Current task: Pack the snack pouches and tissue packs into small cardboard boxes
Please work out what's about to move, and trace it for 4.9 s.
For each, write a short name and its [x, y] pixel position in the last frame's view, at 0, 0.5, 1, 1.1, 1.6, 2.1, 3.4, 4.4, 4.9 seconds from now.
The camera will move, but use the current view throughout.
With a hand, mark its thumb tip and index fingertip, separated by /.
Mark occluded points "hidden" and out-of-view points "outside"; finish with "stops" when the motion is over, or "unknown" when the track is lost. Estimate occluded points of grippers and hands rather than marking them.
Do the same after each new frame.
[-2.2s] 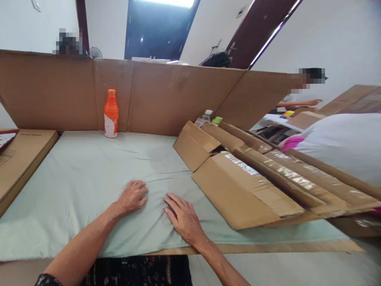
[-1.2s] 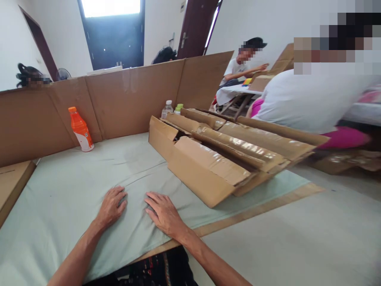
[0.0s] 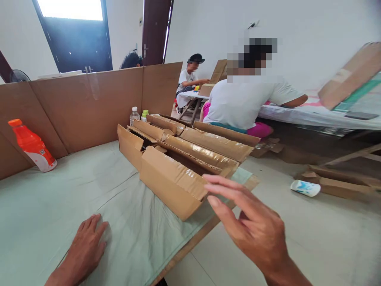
long cardboard box: [176, 181] [177, 185] [168, 185] [169, 186] [173, 190] [177, 187] stops
small cardboard box: [133, 146] [133, 146] [133, 146] [133, 146] [133, 146] [133, 146] [133, 146] [129, 139] [130, 141]
small red snack pouches: hidden [173, 172] [173, 172] [169, 171] [168, 173] [157, 150] [60, 164] stops
left hand: [98, 240]/[108, 226] [150, 217]/[160, 194] [161, 206]/[173, 200] [162, 208]/[173, 202] [167, 202]/[171, 203] [145, 214]/[149, 191] [94, 215]/[94, 207] [133, 149]/[143, 134] [128, 155]/[137, 155]
right hand: [211, 198]/[201, 189] [192, 203]/[181, 192] [178, 177]/[173, 176] [177, 179]/[177, 179] [176, 167]/[178, 174] [183, 145]/[180, 148] [97, 194]/[97, 198] [148, 145]/[141, 150] [139, 145]/[140, 144]

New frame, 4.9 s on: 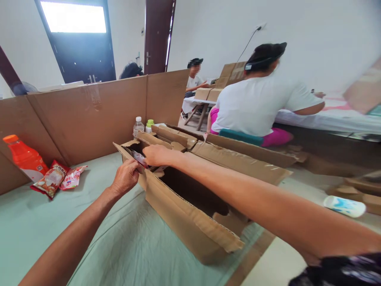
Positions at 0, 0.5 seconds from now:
left hand: [132, 173]/[142, 174] [144, 170]/[141, 165]

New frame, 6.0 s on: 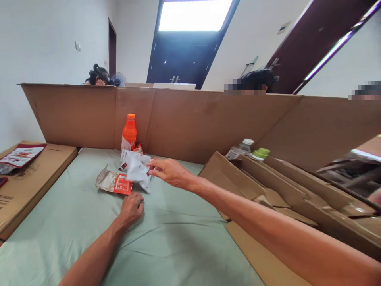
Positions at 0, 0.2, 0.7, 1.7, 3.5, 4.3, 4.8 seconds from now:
long taped cardboard box: [324, 226] [324, 226] [324, 226] outside outside outside outside
left hand: [146, 204]/[144, 197] [146, 204]/[145, 197] [141, 198]/[141, 197] [164, 204]/[163, 200] [167, 206]/[168, 202] stops
right hand: [150, 171]/[145, 170] [160, 193]/[154, 196] [264, 245]/[242, 245] outside outside outside/[379, 257] [378, 256]/[379, 267]

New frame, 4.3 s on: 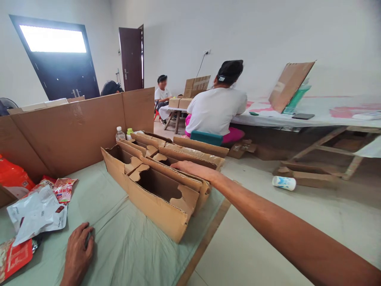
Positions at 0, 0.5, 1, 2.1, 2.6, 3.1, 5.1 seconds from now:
long taped cardboard box: [180, 175] [181, 175] [185, 175] [187, 186] stops
large colorful snack pouch: hidden hidden hidden hidden hidden [87, 225] [22, 221]
left hand: [89, 236]/[92, 229] [90, 236]/[92, 230] [90, 236]/[93, 230] [90, 238]/[94, 232] [102, 243]/[99, 235] [107, 245]/[104, 236] [91, 240]/[95, 236]
right hand: [175, 174]/[172, 178] [172, 176]/[175, 181] [180, 180]/[185, 181] unknown

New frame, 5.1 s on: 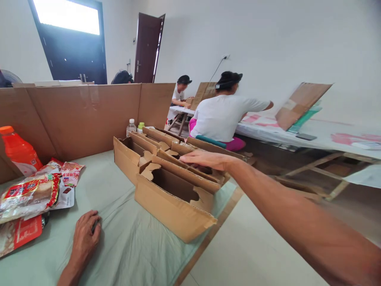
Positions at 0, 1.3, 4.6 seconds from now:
left hand: [96, 223]/[100, 219] [97, 223]/[99, 220] [106, 227]/[103, 221]
right hand: [175, 161]/[181, 167] [156, 144]/[156, 149] [131, 129]/[137, 114]

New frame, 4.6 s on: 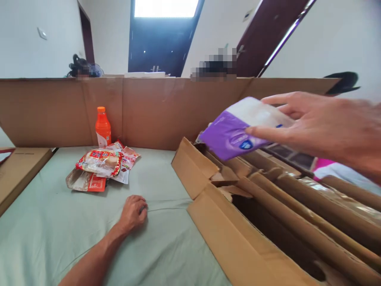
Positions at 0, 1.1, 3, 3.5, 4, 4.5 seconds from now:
purple tissue pack: [241, 129] [153, 165] stops
purple tissue pack: hidden hidden hidden hidden [249, 143] [159, 154]
left hand: [151, 209]/[148, 203] [145, 205]/[147, 205] [143, 205]/[147, 205] [143, 205]/[147, 205] [142, 207]/[149, 206] [151, 209]/[149, 202]
right hand: [239, 123]/[251, 106] [214, 140]/[210, 143] unknown

